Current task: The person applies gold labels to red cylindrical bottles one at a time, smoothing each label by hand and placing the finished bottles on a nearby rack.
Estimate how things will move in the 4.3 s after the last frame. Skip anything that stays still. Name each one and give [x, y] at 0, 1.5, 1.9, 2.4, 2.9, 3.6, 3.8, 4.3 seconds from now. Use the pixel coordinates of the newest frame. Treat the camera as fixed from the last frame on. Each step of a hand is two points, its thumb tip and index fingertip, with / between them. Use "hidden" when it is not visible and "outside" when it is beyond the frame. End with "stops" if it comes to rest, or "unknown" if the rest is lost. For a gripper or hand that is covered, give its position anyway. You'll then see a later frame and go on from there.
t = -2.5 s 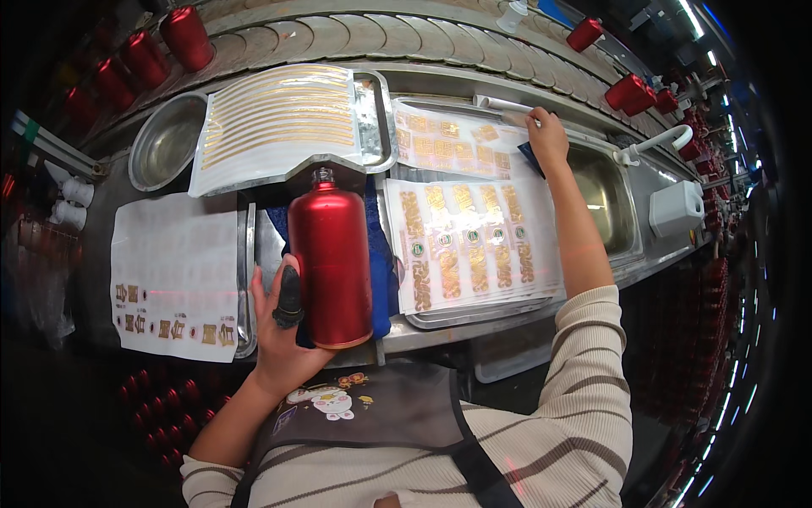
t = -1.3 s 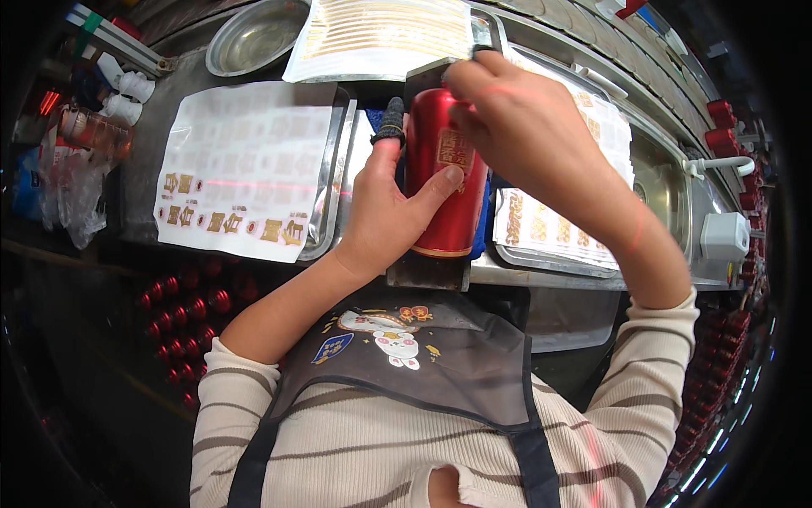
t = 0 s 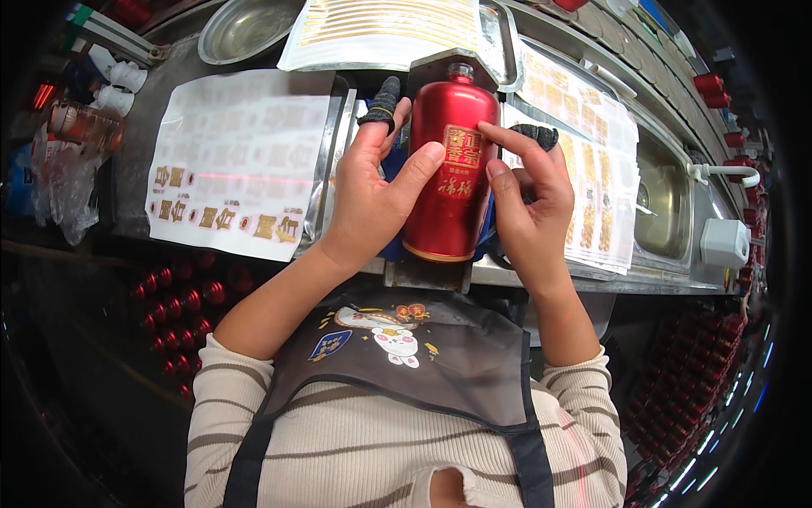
dark blue squeegee: [497, 248] [495, 242] [499, 228] [491, 242] [490, 194] [457, 241] [448, 255] [478, 168]
left hand: [437, 150]/[408, 108] [447, 148]/[434, 133] [452, 131]/[435, 122] [444, 137]/[425, 126] [447, 192]/[417, 137] [392, 160]/[416, 150] [399, 163]/[417, 142] [451, 248]/[450, 154]
right hand: [497, 161]/[490, 138] [483, 150]/[500, 123] [479, 134]/[503, 115] [482, 148]/[500, 124] [481, 195]/[497, 153] [437, 197]/[436, 196] [459, 229]/[453, 230] [484, 171]/[472, 162]

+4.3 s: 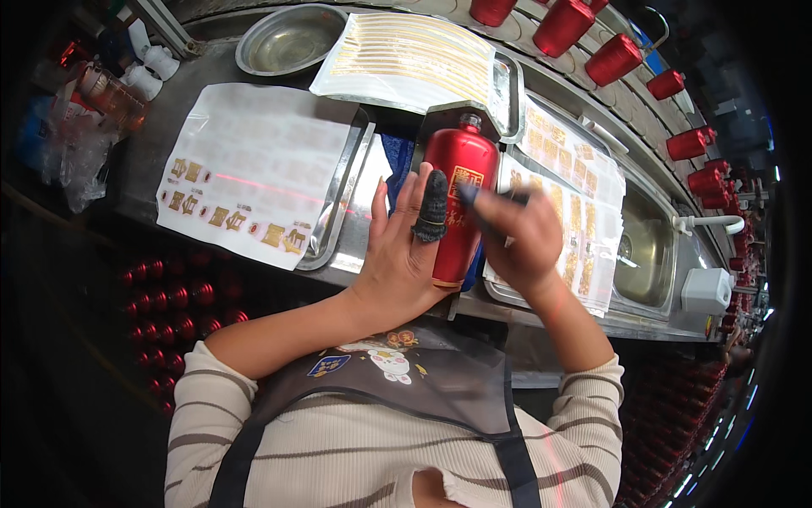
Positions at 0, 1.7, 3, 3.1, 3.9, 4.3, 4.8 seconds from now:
dark blue squeegee: [482, 203] [529, 266] [533, 274] [532, 275] [527, 288] stops
gold two-character label: [282, 237] [282, 237] [282, 237] [282, 237] [285, 204] [269, 138] [220, 115]
left hand: [447, 276]/[459, 189] [236, 143]/[200, 112] [255, 175]/[251, 184] [251, 186]/[245, 189] [286, 162]/[254, 117] [263, 118]/[220, 92] [208, 103]/[192, 100]
right hand: [486, 207]/[479, 197] [527, 219]/[526, 204] [534, 225]/[533, 209] [533, 225]/[531, 210] [530, 237]/[530, 222] [524, 233]/[527, 218] [527, 231]/[527, 218]

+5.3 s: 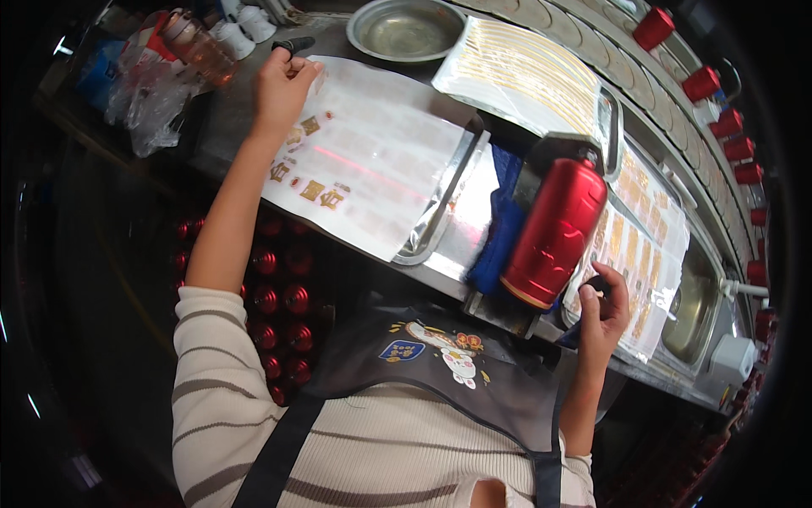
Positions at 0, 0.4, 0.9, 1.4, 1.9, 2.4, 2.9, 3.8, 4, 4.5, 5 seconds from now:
red metallic bottle: [557, 231] [548, 227] [540, 230] [542, 224] stops
dark blue squeegee: [574, 333] [563, 310] [564, 301] [564, 297] [559, 296] [569, 294] [574, 288] [577, 275] [576, 253] [574, 244] [578, 244]
gold two-character label: [312, 84] [523, 248] [563, 227] [564, 221] stops
left hand: [317, 64]/[301, 73] [505, 220]/[539, 177] [595, 180]/[592, 164] [563, 185]/[556, 145] [549, 246]/[536, 175] [552, 249]/[537, 182] [558, 254]/[540, 187] [561, 245]/[538, 202] [562, 243]/[540, 198] [561, 242]/[540, 200] [559, 246]/[541, 192]
right hand: [578, 291]/[594, 263] [537, 305]/[581, 244] [566, 246]/[585, 211] [573, 243]/[585, 211] [564, 246]/[586, 211] [568, 244]/[598, 197] [561, 242]/[585, 190] [590, 218]/[599, 189] [587, 190]/[590, 175] [580, 179]/[584, 175] [591, 184]/[588, 173]

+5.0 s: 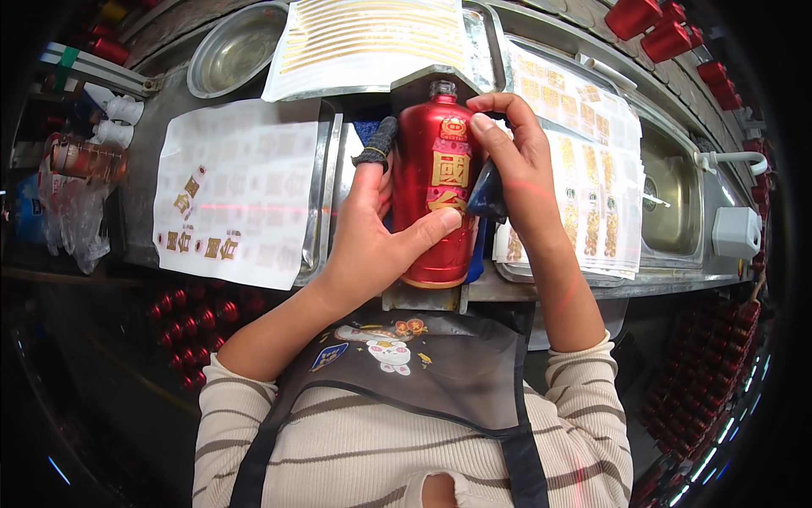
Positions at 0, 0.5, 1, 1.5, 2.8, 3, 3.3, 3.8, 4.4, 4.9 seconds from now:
dark blue squeegee: [486, 194] [482, 200] [478, 198] [482, 230] [480, 264] [480, 264] [486, 262] [486, 264] [477, 116] [498, 159]
left hand: [452, 211]/[417, 155] [446, 120]/[412, 120] [446, 118]/[416, 115] [445, 158]/[413, 119] [438, 208]/[402, 175] [439, 209]/[403, 176] [443, 209]/[408, 171] [436, 201]/[407, 162] [445, 224]/[414, 176] [445, 224]/[410, 171]
right hand: [473, 121]/[472, 107] [464, 127]/[470, 112] [463, 126]/[470, 112] [469, 157]/[484, 114] [453, 212]/[485, 143] [453, 213]/[486, 143] [468, 194]/[486, 139] [468, 197]/[486, 141] [473, 112]/[483, 86] [504, 131]/[524, 113]

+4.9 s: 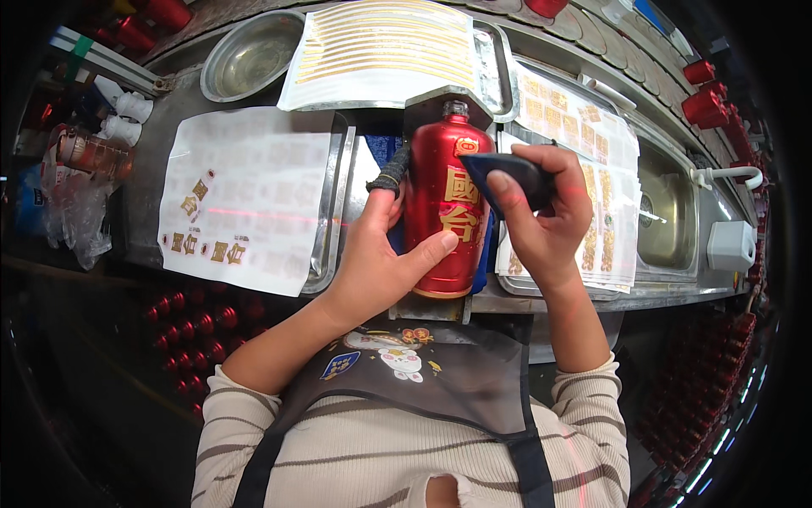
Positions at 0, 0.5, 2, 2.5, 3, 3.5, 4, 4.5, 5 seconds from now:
dark blue squeegee: [504, 178] [464, 226] [482, 265] [478, 266] [481, 261] [520, 214] [455, 227] [503, 222] [592, 257]
left hand: [452, 238]/[419, 187] [412, 213]/[403, 178] [442, 233]/[426, 201] [434, 193]/[417, 172] [453, 197]/[409, 182] [443, 200]/[429, 179] [385, 162]/[398, 157] [441, 190]/[431, 172] [415, 201]/[412, 168]
right hand: [511, 152]/[530, 135] [467, 256]/[460, 247] [466, 223]/[489, 202] [459, 230]/[488, 204] [459, 227]/[487, 200] [524, 202]/[535, 170] [467, 251]/[455, 252] [501, 214]/[518, 201] [595, 239]/[597, 228]

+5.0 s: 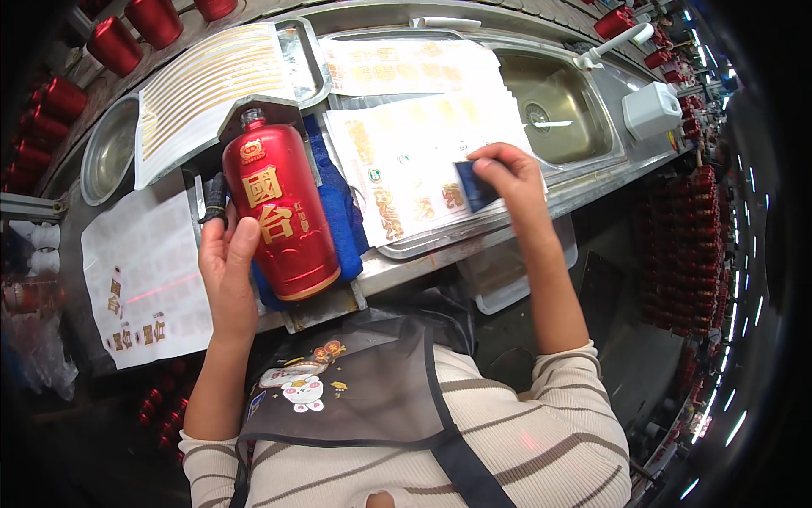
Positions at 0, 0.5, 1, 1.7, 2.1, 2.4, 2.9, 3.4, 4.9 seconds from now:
dark blue squeegee: [478, 184] [543, 178] [544, 186] [422, 282] [411, 269] [409, 269] [407, 267] [405, 265] [386, 265]
gold band label with green emblem: hidden hidden [478, 150] [299, 276] [297, 258] [298, 257] [300, 254] stops
left hand: [248, 220]/[246, 190] [229, 238]/[230, 209] [224, 246]/[239, 208] [250, 291]/[238, 260] [247, 266]/[238, 260] [247, 263]/[239, 258] [250, 258]/[243, 255] [257, 253]/[248, 252] [299, 246]/[266, 207]
right hand: [471, 165]/[471, 154] [518, 145]/[526, 148] [485, 156]/[499, 152] [353, 260]/[364, 252] [346, 237]/[356, 236] [341, 234]/[351, 234] [339, 233]/[350, 233] [338, 236]/[352, 233] [329, 228]/[334, 187]

